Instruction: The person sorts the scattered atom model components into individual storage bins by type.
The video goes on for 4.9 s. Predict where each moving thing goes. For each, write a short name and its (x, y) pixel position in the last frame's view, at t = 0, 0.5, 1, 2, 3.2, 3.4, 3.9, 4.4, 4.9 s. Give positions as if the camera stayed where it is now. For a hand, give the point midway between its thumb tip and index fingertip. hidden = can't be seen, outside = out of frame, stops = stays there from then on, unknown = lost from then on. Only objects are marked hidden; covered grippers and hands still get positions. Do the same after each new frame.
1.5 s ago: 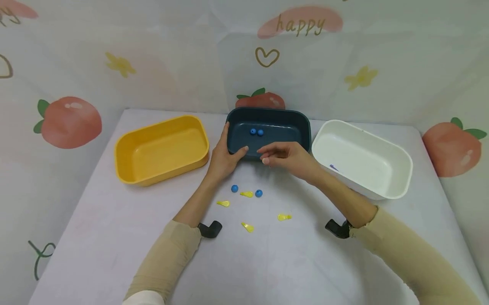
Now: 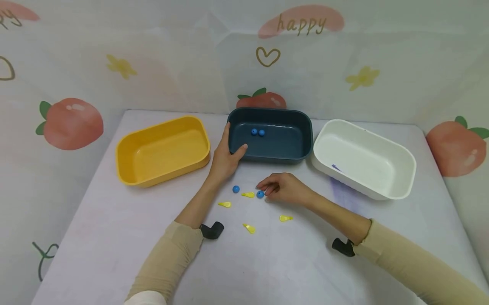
blue atom ball: (261, 195) (260, 195) (261, 194) (264, 178) (272, 140) (270, 136) (267, 133) (264, 133) (262, 139)
right hand: (259, 195) (257, 197) (255, 196) (260, 181) (267, 141) (266, 136) (263, 133) (261, 134) (260, 138)

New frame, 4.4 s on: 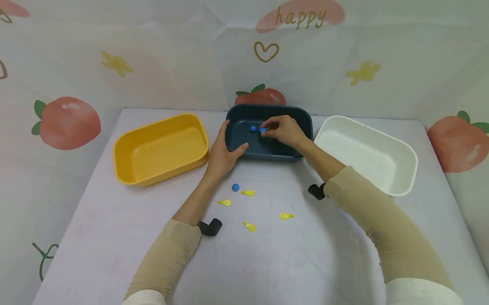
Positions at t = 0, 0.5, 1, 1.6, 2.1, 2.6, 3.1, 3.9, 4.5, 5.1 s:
right hand: (260, 131) (259, 136) (258, 136) (258, 127) (255, 130) (246, 157) (241, 173) (235, 185) (230, 188) (231, 185)

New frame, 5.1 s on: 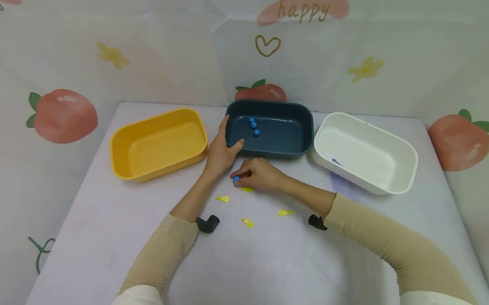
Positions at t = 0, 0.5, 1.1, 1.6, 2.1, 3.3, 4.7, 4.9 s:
blue atom ball: (236, 180) (241, 175) (251, 174) (264, 155) (274, 140) (269, 124) stops
right hand: (230, 182) (236, 179) (247, 178) (258, 158) (269, 141) (265, 124) stops

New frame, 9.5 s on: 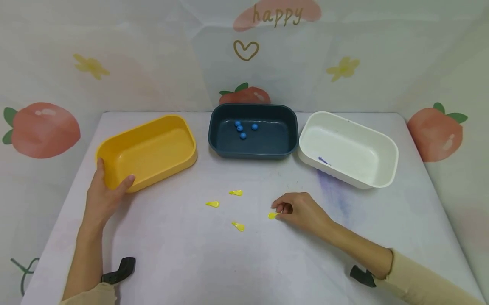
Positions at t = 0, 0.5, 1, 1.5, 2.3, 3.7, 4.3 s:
yellow teardrop-shaped model piece: (274, 215) (273, 215) (267, 211) (255, 202) (237, 179) (196, 138) (176, 134)
right hand: (274, 215) (273, 218) (267, 214) (253, 202) (237, 181) (195, 138) (174, 133)

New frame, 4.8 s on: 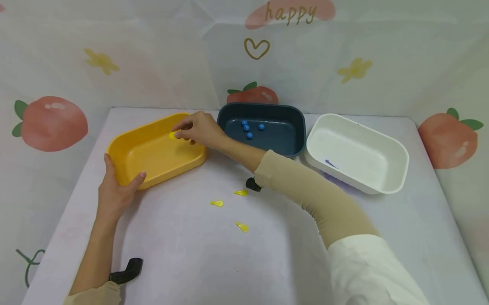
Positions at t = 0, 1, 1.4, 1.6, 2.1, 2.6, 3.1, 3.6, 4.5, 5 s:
yellow teardrop-shaped model piece: (173, 136) (158, 144) (158, 148) (163, 151) (165, 152) stops
right hand: (170, 133) (153, 144) (155, 146) (158, 148) (159, 147) (150, 134) (162, 132) (179, 144) (224, 169) (239, 177)

